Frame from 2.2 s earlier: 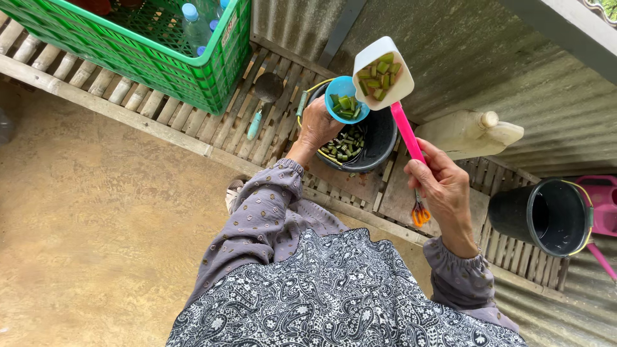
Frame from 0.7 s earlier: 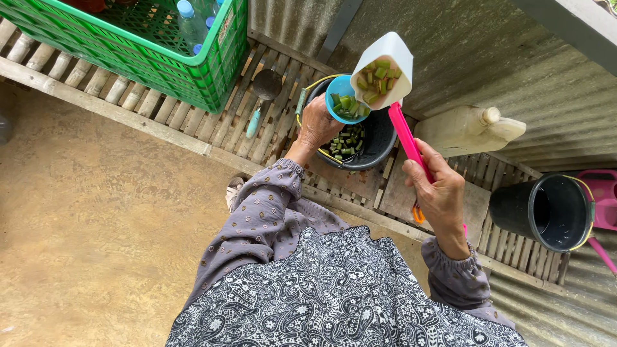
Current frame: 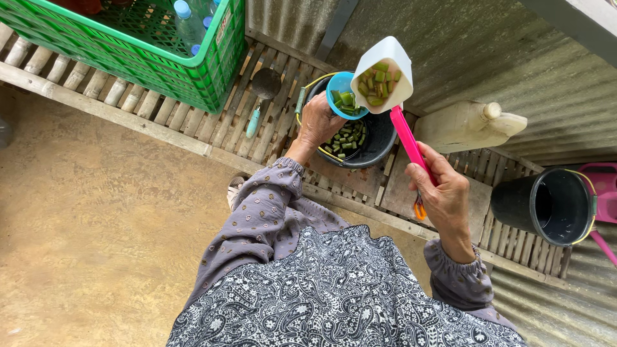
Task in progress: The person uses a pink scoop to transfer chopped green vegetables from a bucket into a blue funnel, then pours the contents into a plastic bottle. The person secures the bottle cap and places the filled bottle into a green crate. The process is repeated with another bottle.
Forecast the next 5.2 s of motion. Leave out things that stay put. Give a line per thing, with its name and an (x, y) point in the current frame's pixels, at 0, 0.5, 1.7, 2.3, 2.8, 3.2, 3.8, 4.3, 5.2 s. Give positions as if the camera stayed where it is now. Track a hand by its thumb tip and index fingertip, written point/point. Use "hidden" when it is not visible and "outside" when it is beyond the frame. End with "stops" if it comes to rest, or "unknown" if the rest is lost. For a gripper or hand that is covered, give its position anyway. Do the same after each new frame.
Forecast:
white scoop with pink handle: (384, 78) (380, 70) (371, 64) (376, 63) (378, 64) (387, 64) (374, 66) (383, 66) (382, 65)
right hand: (411, 167)/(419, 143) (403, 160)/(414, 134) (395, 155)/(407, 128) (403, 157)/(412, 132) (400, 156)/(412, 131) (411, 160)/(420, 135) (396, 156)/(409, 130) (405, 161)/(418, 136) (402, 158)/(415, 133)

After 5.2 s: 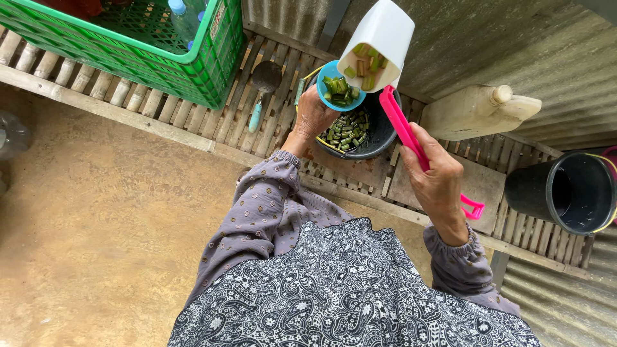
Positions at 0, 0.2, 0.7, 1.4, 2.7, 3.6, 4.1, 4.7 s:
white scoop with pink handle: (378, 51) (374, 51) (382, 51) (391, 60) (350, 104) (395, 89) (379, 59) (377, 56)
right hand: (403, 148)/(415, 121) (399, 148)/(411, 122) (407, 150)/(418, 124) (415, 147)/(417, 127) (357, 132)/(356, 130) (420, 155)/(418, 140) (410, 152)/(415, 126) (402, 151)/(415, 122)

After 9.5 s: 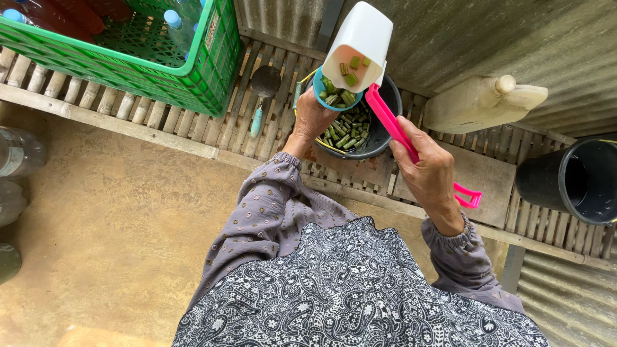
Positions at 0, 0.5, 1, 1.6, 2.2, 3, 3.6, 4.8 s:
white scoop with pink handle: (359, 52) (369, 48) (367, 49) (361, 48) (369, 47) (363, 49) (359, 49) (378, 54)
right hand: (391, 142)/(401, 117) (402, 145)/(414, 117) (399, 146)/(411, 119) (391, 137)/(402, 112) (401, 143)/(413, 115) (396, 143)/(407, 115) (389, 135)/(399, 110) (405, 144)/(413, 121)

